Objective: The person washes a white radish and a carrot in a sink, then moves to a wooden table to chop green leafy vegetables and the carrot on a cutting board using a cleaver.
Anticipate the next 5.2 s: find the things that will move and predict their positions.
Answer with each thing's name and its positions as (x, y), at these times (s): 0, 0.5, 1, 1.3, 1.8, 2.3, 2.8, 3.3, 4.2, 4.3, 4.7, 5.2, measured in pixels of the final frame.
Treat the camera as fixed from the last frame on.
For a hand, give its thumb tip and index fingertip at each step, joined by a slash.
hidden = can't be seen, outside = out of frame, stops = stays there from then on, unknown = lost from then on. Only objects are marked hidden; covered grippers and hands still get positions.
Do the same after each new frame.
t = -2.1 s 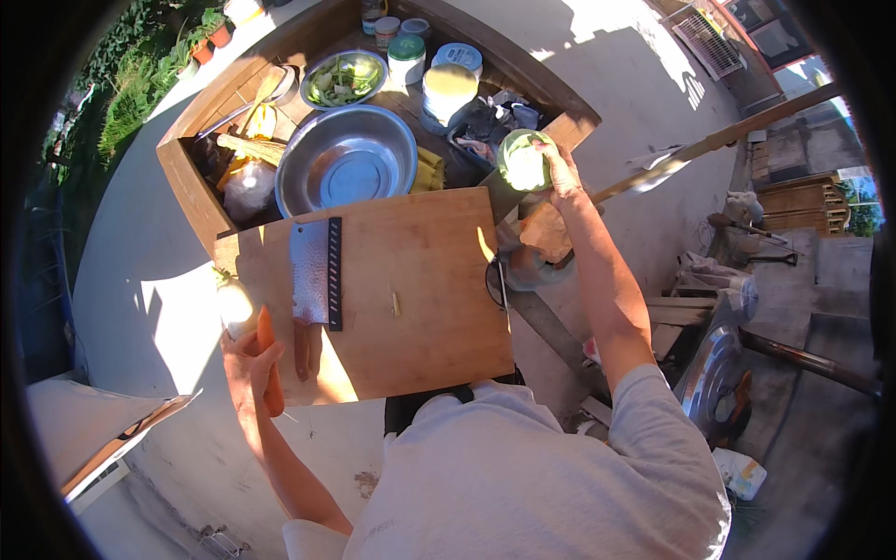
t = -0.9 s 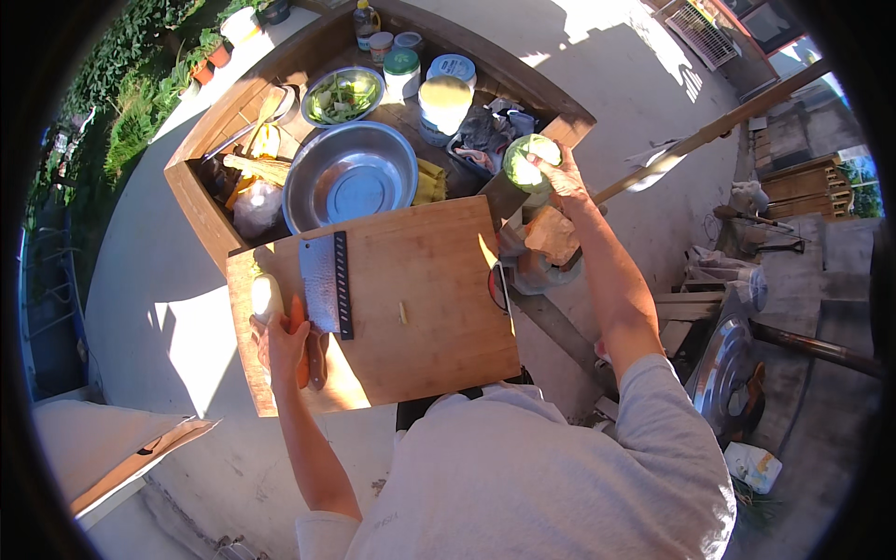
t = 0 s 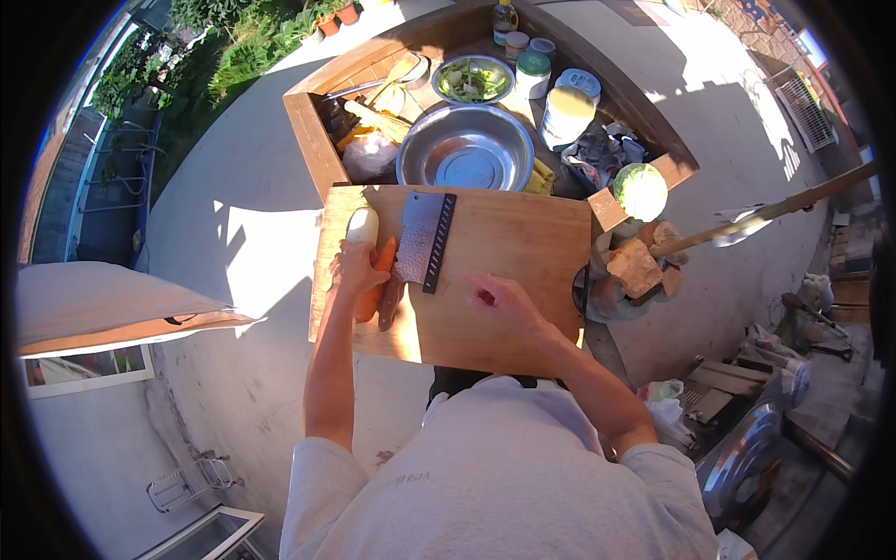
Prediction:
white radish: (360, 238) (365, 240) (385, 236) (425, 239) (399, 237) stops
orange carrot: (375, 280) (382, 276) (402, 268) (405, 272) (411, 280) stops
cleaver with wooden handle: (416, 244) (425, 243) (455, 235) (540, 239) (449, 239) (578, 205) (579, 279) (553, 256) (539, 259) stops
black slotted blade guard: (438, 244) (452, 243) (481, 228) (519, 229) (434, 240) (353, 202) (341, 144) (318, 191) (308, 196) (304, 200) (307, 197) (304, 188)
smaller steel bowl: (472, 80) (472, 80) (472, 80) (472, 80) (472, 80) (472, 80) (472, 80) (472, 80) (479, 82) (472, 84) (471, 69) (421, 119)
bunch of green vegetable peels: (472, 81) (472, 81) (472, 81) (472, 81) (472, 81) (472, 81) (472, 81) (472, 81) (475, 84) (469, 87) (468, 72) (414, 122)
left hand: (386, 279)/(371, 263) (375, 271)/(374, 258) (403, 291)/(399, 257) (429, 286)/(439, 240) (419, 209)/(431, 212) (338, 168)/(340, 178) (331, 163)/(330, 153) (346, 156)/(341, 144) (339, 166)/(334, 158) (341, 165)/(336, 157) (342, 164)/(337, 157) (338, 149)/(333, 143)
right hand: (474, 297)/(469, 274) (383, 314)/(397, 289) (466, 293)/(484, 263) (498, 295)/(508, 293) (453, 309)/(454, 293) (554, 283)/(548, 292) (550, 316)/(570, 297) (544, 315)/(560, 294) (507, 107)/(514, 112) (508, 105)/(512, 109) (509, 81)/(519, 83) (508, 169)/(520, 167)

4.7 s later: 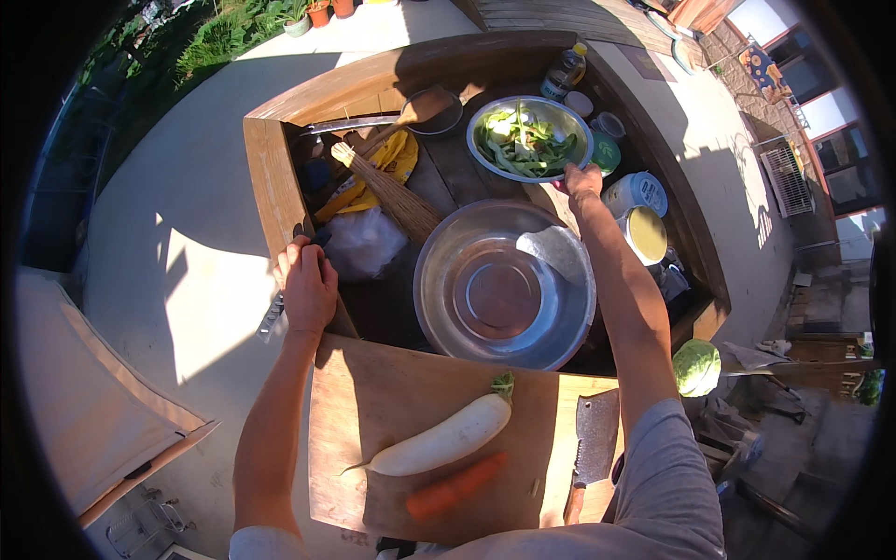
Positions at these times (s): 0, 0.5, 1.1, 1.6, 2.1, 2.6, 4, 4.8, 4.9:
white radish: (442, 440) (442, 440) (456, 417) (400, 371) (353, 367) (342, 393) stops
orange carrot: (456, 486) (456, 486) (467, 480) (423, 428) (391, 433) (387, 465) stops
black slotted blade guard: (274, 309) (272, 304) (294, 284) stops
smaller steel bowl: (529, 139) (561, 338) (587, 538) (567, 532) (483, 495) (483, 496) (504, 499) (644, 385) (647, 381)
bunch of green vegetable peels: (524, 141) (547, 341) (578, 538) (559, 531) (475, 494) (475, 495) (510, 483) (521, 461) (520, 462)
left hand: (328, 262)/(322, 251) (327, 245)/(319, 235) (461, 488)/(446, 445) (420, 430)/(398, 411) (376, 419)/(362, 396) (411, 480)/(397, 454) (472, 476)/(460, 451) (468, 460)/(465, 439) (468, 463)/(465, 440)
right hand: (566, 164)/(573, 167) (619, 399)/(627, 388) (600, 555)/(605, 552) (570, 552)/(576, 547) (516, 520)/(522, 515) (558, 510)/(568, 504) (552, 496)/(571, 470) (665, 413)/(691, 391) (667, 411)/(692, 389)

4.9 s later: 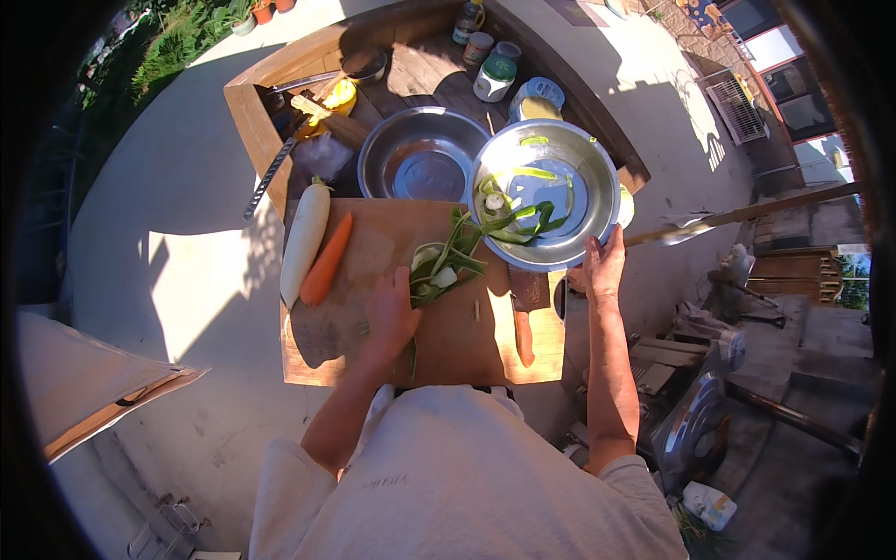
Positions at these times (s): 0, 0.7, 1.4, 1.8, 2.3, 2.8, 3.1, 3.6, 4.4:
smaller steel bowl: (543, 195) (575, 165) (508, 159) (494, 163) (536, 178) (514, 177) (507, 180) (511, 177) (551, 164)
bunch of green vegetable peels: (445, 265) (426, 289) stops
small pale vegetable end piece: (494, 204) (518, 163) (472, 179) (446, 189) (487, 184) (479, 205) (470, 198) (456, 188) (407, 144)
left hand: (416, 305)/(407, 277) (466, 234)/(456, 184) (526, 198)/(502, 184) (496, 211)/(500, 199) (402, 256)/(396, 245) (471, 219)/(484, 186) (457, 210)/(464, 205) (444, 211)/(467, 198) (408, 152)/(413, 129)
right hand: (587, 238)/(608, 220) (615, 225)/(625, 213) (546, 209)/(557, 192) (533, 213)/(543, 198) (565, 230)/(575, 217) (555, 231)/(565, 216) (547, 235)/(560, 219) (548, 226)/(557, 216) (574, 218)/(586, 209)

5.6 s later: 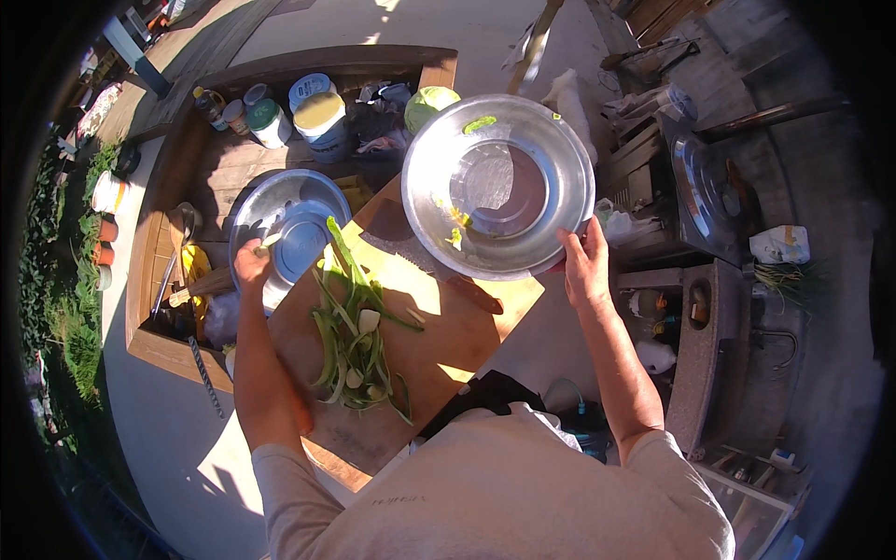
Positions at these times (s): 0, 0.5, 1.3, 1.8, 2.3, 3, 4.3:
smaller steel bowl: (497, 186) (631, 342) outside outside outside outside (593, 549)
small pale vegetable end piece: (266, 245) (274, 201) (645, 435) (645, 496) (625, 530) (614, 546) outside
left hand: (264, 249)/(260, 241) (279, 207)/(277, 182) (642, 437)/(652, 429) (643, 498)/(652, 492) (623, 533)/(630, 526) (611, 549)/(619, 541) outside
right hand: (560, 228)/(565, 210) (641, 396)/(646, 383) outside outside outside outside outside

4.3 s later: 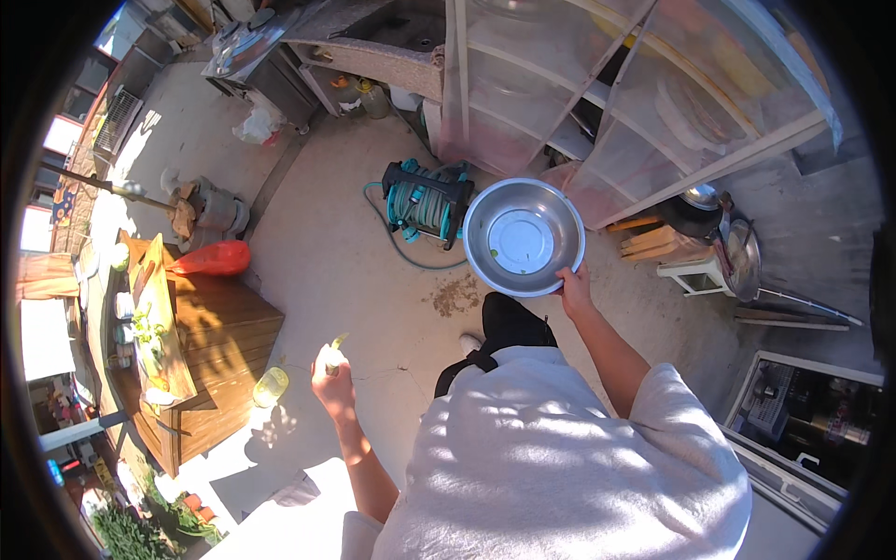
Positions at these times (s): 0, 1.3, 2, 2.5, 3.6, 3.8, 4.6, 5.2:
smaller steel bowl: (524, 237) (186, 223) (173, 183) (152, 210) (117, 247) (117, 249) (98, 268) (98, 268)
small pale vegetable end piece: (333, 356) (178, 327) (205, 207) hidden (161, 297) (164, 302) (153, 315) (153, 315)
left hand: (341, 359)/(327, 346) (186, 329)/(176, 321) (209, 212)/(203, 207) (187, 224)/(186, 224) (163, 300)/(160, 305) (166, 303)/(164, 309) (150, 322)/(145, 328) (162, 350)/(158, 352)
right hand: (558, 272)/(562, 254) (240, 213)/(244, 200) (219, 173)/(220, 162) (198, 187)/(195, 180) (126, 223)/(129, 225) (126, 225)/(131, 227) (163, 276)/(153, 283) (154, 270)/(146, 275)

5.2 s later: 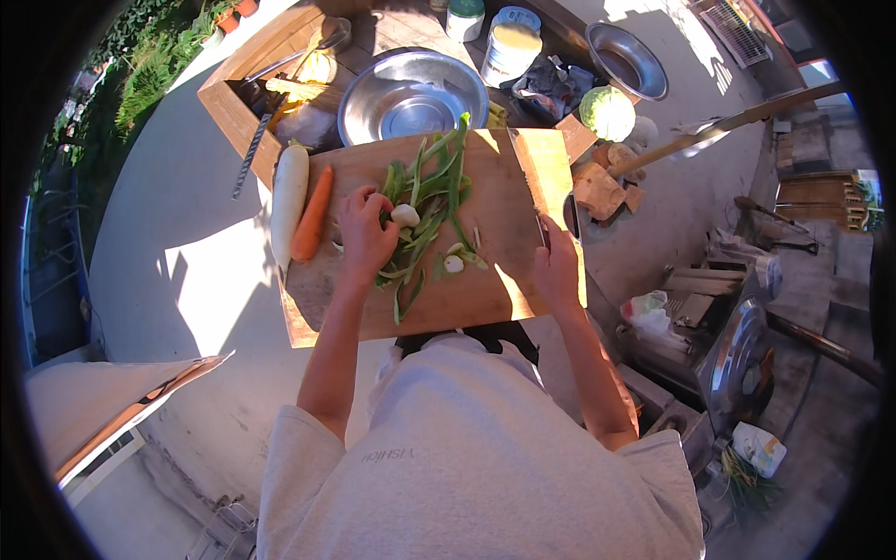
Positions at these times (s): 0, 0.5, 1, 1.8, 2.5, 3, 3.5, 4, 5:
cleaver with wooden handle: (529, 189) (482, 224) (499, 216) (490, 219) (487, 210) (484, 216) (475, 223) (474, 230) (494, 225)
left hand: (388, 221)/(385, 209) (431, 219)/(424, 213) (432, 219)/(424, 212) (382, 212)/(383, 180) (402, 212)/(395, 185) (424, 220)/(422, 206) (420, 216)/(423, 200) (415, 212)/(432, 189) (383, 205)/(379, 181)
right hand: (542, 249)/(544, 216) (513, 283)/(504, 262) (524, 272)/(516, 257) (538, 262)/(522, 250) (542, 245)/(524, 239) (538, 245)/(523, 245) (524, 250)/(512, 251) (522, 254)/(503, 252) (537, 266)/(520, 260)

